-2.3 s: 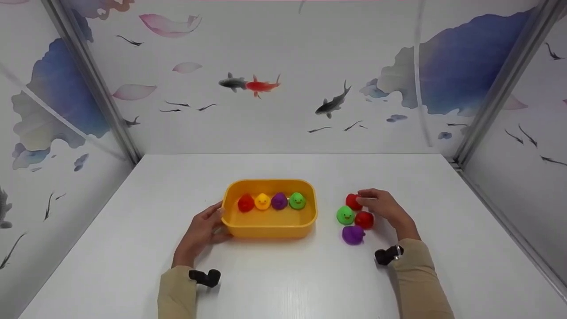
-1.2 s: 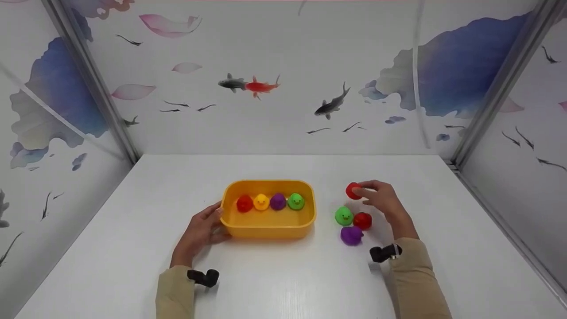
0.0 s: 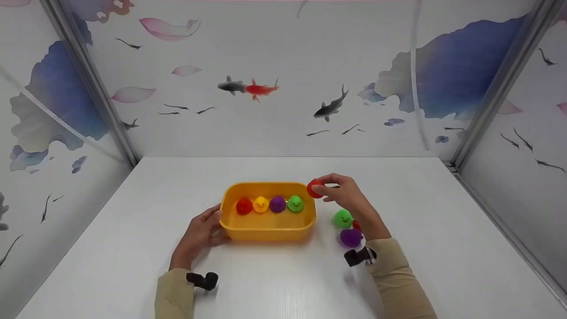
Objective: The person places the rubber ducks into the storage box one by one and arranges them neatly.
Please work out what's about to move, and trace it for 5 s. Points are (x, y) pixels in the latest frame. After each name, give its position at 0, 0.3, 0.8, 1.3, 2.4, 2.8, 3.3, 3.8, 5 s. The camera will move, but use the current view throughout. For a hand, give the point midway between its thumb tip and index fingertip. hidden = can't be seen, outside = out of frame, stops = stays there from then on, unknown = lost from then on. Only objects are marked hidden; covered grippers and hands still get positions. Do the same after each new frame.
red rubber duck: (316, 189) (296, 185) (274, 186) (252, 205) (240, 221) stops
right hand: (317, 185) (297, 182) (275, 185) (253, 203) (241, 221) (247, 215) (287, 197) (320, 187) (346, 214)

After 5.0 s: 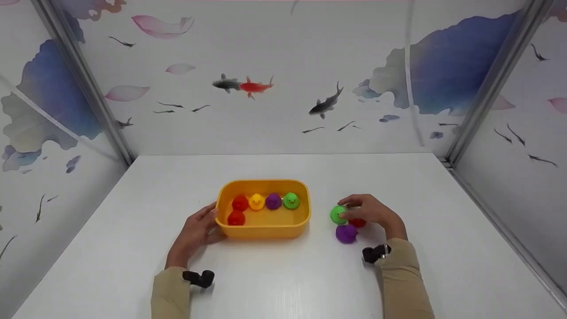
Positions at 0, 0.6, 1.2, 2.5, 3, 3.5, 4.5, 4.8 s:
green rubber duck: (338, 214) (338, 213) (343, 191) (301, 188) (280, 190) (267, 194) (257, 215) (255, 217)
right hand: (342, 210) (343, 210) (346, 191) (306, 186) (286, 189) (271, 192) (261, 212) (260, 215)

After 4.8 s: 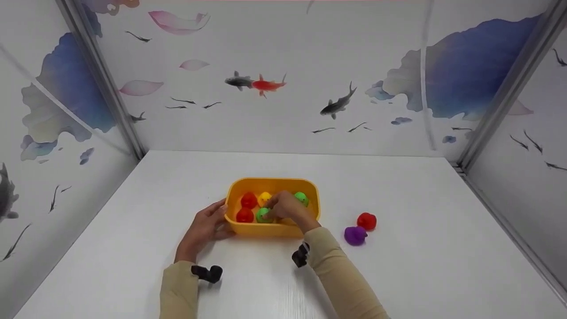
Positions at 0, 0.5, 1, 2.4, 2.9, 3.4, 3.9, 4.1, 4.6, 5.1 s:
red rubber duck: (367, 222) (367, 222) (367, 222) (367, 222) (366, 222) (364, 218) (353, 201) (342, 199) (327, 194) (296, 196)
right hand: (268, 213) (274, 208) (307, 199) (367, 212) (368, 218) (365, 215) (355, 198) (345, 196) (329, 190) (299, 194)

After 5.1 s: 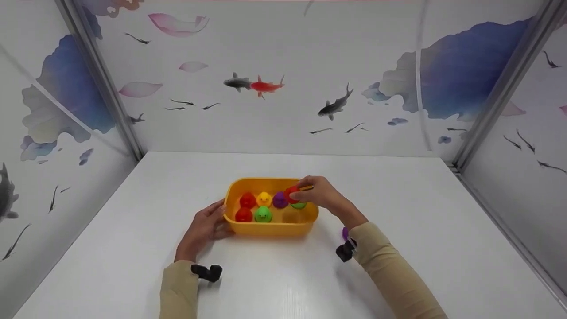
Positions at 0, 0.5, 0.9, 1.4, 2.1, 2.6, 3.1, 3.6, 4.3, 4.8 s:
red rubber duck: (294, 195) (281, 206) (281, 214) stops
purple rubber duck: (346, 233) (346, 233) (346, 233) (346, 233) (346, 233) (346, 233) (346, 233) (351, 232) (345, 213) (332, 202)
right hand: (297, 194) (286, 206) (284, 213) (285, 210) (329, 203) (352, 210) (358, 224) (359, 230) (350, 215) (334, 204)

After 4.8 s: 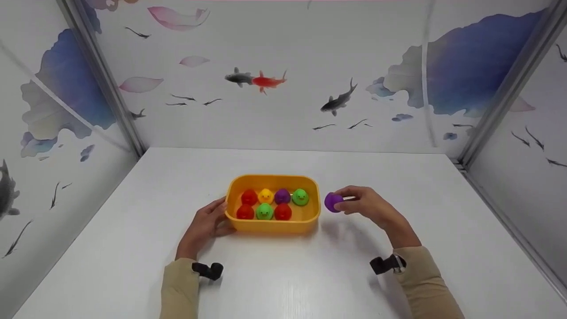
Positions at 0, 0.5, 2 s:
purple rubber duck: (334, 202) (312, 197) (300, 211)
right hand: (336, 202) (316, 197) (302, 208)

